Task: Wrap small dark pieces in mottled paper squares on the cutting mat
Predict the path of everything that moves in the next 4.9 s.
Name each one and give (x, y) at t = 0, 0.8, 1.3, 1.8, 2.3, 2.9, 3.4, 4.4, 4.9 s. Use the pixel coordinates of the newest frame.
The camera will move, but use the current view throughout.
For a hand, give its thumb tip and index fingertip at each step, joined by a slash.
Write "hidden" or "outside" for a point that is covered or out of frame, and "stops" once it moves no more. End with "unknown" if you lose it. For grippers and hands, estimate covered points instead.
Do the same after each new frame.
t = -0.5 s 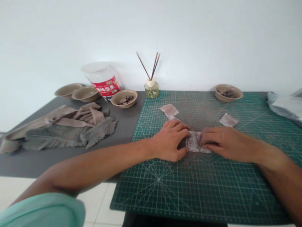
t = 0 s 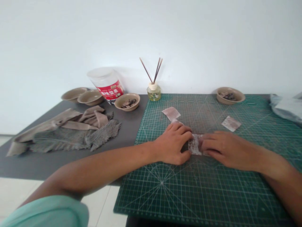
right hand: (204, 150)/(205, 155) (202, 148)/(202, 153) (200, 149)/(199, 153) (202, 145)/(201, 149) (199, 150)/(200, 154) (201, 148)/(200, 152) (200, 149)/(199, 152) (200, 143)/(198, 146) (199, 145)/(196, 147)

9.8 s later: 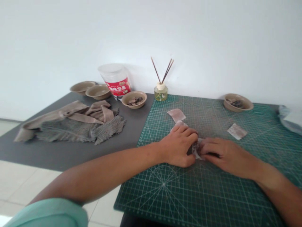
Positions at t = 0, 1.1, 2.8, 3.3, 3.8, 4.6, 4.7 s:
mottled paper square: (199, 150) (204, 149) (205, 150) (206, 150) (204, 150) (199, 149) (200, 150)

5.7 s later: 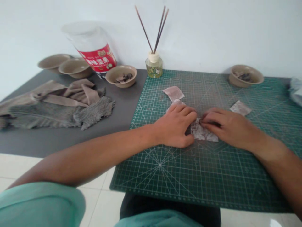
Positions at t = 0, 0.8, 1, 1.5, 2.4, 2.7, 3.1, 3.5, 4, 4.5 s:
small dark piece: (201, 122) (206, 125) hidden hidden (203, 126) (209, 128) (211, 122) (209, 126) (211, 128) (209, 131)
left hand: (192, 137)/(194, 124) (192, 137)/(194, 124) (193, 137)/(195, 123) (193, 137)/(195, 124) (210, 135)/(206, 123) (205, 135)/(223, 121) (207, 129)/(213, 117) (210, 136)/(215, 121) (212, 137)/(220, 133) (215, 127)/(212, 131)
right hand: (205, 128)/(203, 131) (206, 131)/(206, 135) (208, 132)/(205, 135) (206, 134)/(205, 138) (211, 124)/(206, 128) (212, 126)/(206, 122) (217, 125)/(215, 122) (216, 129)/(216, 125) (215, 133)/(211, 127) (211, 132)/(202, 121)

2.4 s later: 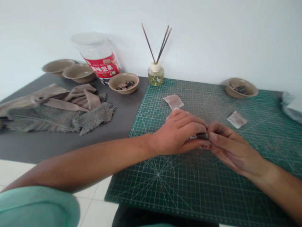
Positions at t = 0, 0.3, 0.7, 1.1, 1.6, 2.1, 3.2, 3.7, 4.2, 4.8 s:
mottled paper square: (198, 140) (198, 140) (198, 140) (198, 140) (198, 140) (198, 140) (198, 140) (198, 140) (202, 136) (221, 125)
small dark piece: (202, 136) (208, 138) (210, 133) (209, 136) (211, 139) (208, 141) (210, 135) (208, 135) (195, 119) (194, 117)
left hand: (209, 146)/(206, 133) (204, 145)/(222, 132) (207, 140)/(212, 128) (209, 146)/(214, 132) (212, 147)/(219, 144) (214, 137)/(211, 142) (212, 146)/(218, 135) (212, 144)/(213, 133) (200, 122)/(196, 114) (199, 121)/(195, 115)
right hand: (210, 135)/(206, 137) (212, 137)/(205, 131) (216, 136)/(215, 133) (215, 140)/(215, 136) (214, 144)/(210, 138) (211, 142)/(202, 131) (215, 138)/(205, 133) (214, 138)/(211, 141) (203, 144)/(201, 125) (218, 129)/(215, 127)

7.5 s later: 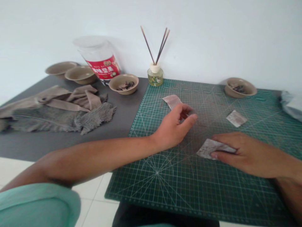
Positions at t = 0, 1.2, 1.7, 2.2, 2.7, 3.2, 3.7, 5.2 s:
mottled paper square: (213, 149) (215, 124) (216, 113) (214, 141) (205, 139) (206, 137) (204, 139) (202, 135)
small dark piece: (191, 113) (191, 112) (190, 112) (190, 113) (198, 120) (201, 131) (204, 128) (204, 131)
left hand: (195, 117)/(192, 113) (195, 116)/(192, 113) (195, 116)/(192, 113) (195, 116)/(192, 113) (201, 124)/(199, 119) (204, 139)/(201, 131) (204, 135)/(204, 127) (192, 137)/(200, 125)
right hand: (210, 154)/(211, 155) (207, 129)/(207, 131) (211, 119)/(215, 122) (207, 140)/(206, 139) (205, 142)/(196, 120) (210, 132)/(199, 124) (211, 133)/(205, 127) (205, 135)/(203, 132)

